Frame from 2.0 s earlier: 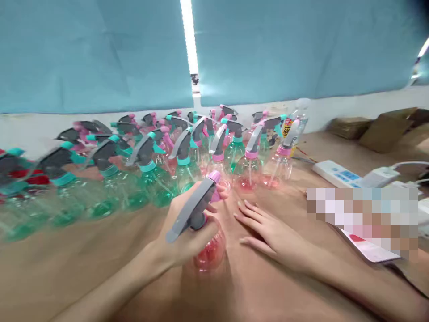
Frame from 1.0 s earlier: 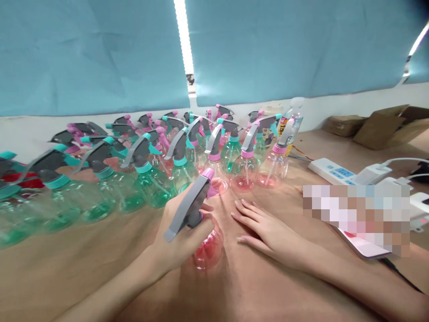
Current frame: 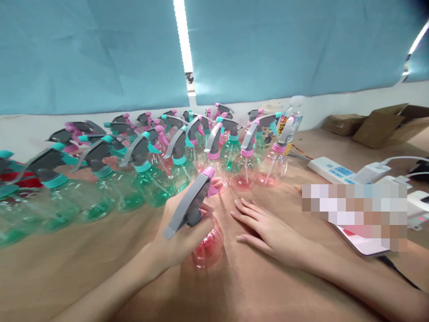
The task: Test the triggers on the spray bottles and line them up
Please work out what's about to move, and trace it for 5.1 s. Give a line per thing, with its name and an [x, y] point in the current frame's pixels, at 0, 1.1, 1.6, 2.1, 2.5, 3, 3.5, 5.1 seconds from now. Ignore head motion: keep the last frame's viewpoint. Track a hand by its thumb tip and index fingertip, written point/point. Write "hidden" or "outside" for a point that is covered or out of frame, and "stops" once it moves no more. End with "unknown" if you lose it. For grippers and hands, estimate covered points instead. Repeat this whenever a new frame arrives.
left hand: [210, 213]/[221, 197] [208, 219]/[220, 196] [207, 214]/[213, 206] [206, 215]/[218, 196] [205, 217]/[220, 191] [205, 217]/[210, 210] [203, 216]/[212, 198] [206, 216]/[214, 199]

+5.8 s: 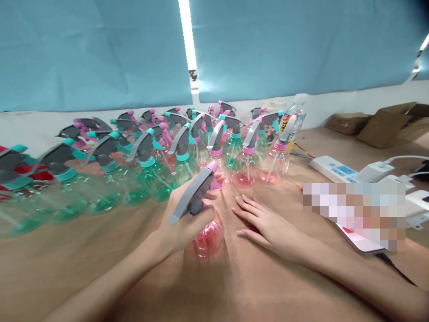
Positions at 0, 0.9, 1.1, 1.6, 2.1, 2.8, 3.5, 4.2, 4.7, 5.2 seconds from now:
pink spray bottle with grey trigger head: [204, 219] [205, 219] [205, 219] [204, 219] [205, 219] [205, 220] [207, 223] [261, 224] [331, 163] [306, 153]
left hand: [210, 207]/[217, 186] [210, 208]/[224, 179] [210, 208]/[224, 177] [209, 207]/[215, 187] [210, 207]/[211, 198] [214, 208]/[211, 200] [214, 207]/[215, 208] [270, 206]/[270, 186] [294, 225]/[276, 182] [274, 237]/[273, 203]

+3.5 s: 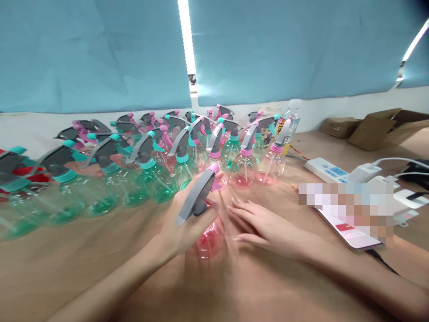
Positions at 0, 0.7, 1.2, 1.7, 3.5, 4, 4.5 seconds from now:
pink spray bottle with grey trigger head: [207, 222] [254, 221] [316, 166] [297, 156] hidden hidden [301, 159]
green spray bottle with grey trigger head: hidden hidden hidden hidden outside outside [107, 250]
left hand: [214, 206]/[216, 207] [267, 205]/[267, 186] [290, 224]/[273, 183] [271, 236]/[270, 204] outside outside unknown
right hand: [235, 240]/[226, 209] [243, 262]/[242, 209] [312, 183]/[313, 160] [294, 159]/[295, 153] [2, 294]/outside outside/[27, 242] [91, 302]/[107, 229]

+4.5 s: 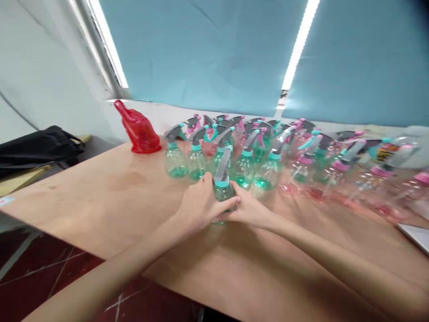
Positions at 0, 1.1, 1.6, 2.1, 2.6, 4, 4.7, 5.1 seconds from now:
green spray bottle with grey trigger head: [222, 194] [305, 191] [305, 190] [302, 191] stops
right hand: [215, 219]/[219, 182] [308, 229]/[296, 213] stops

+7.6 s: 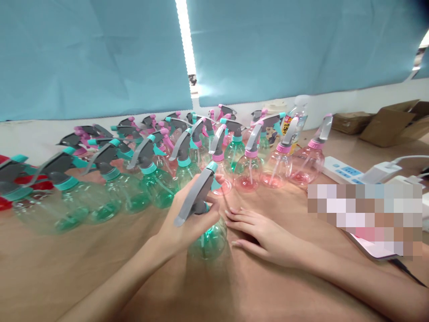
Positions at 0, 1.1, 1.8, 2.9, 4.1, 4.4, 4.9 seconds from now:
left hand: [218, 203]/[223, 185] [214, 206]/[221, 191] [215, 208]/[220, 188] [219, 210]/[229, 200] [213, 208]/[215, 201] [213, 207]/[222, 182] [213, 204]/[220, 193]

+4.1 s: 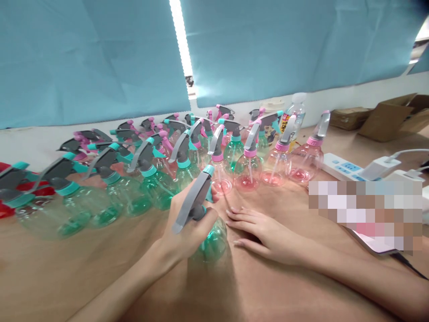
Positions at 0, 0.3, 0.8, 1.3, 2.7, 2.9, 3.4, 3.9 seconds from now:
green spray bottle with grey trigger head: [205, 223] [206, 221] [207, 220] [207, 221] [205, 223] [204, 223] [207, 222] [196, 235]
left hand: [213, 208]/[215, 202] [213, 207]/[222, 183] [213, 205]/[220, 193] [214, 205]/[221, 173] [211, 208]/[216, 201] [214, 207]/[219, 194] [218, 200]/[218, 181] [215, 221]/[205, 191]
right hand: [238, 246]/[225, 224] [238, 246]/[225, 224] [238, 247]/[225, 223] [238, 247]/[225, 223] [238, 246]/[225, 224] [238, 246]/[224, 224] [238, 246]/[225, 225] [212, 269]/[207, 231]

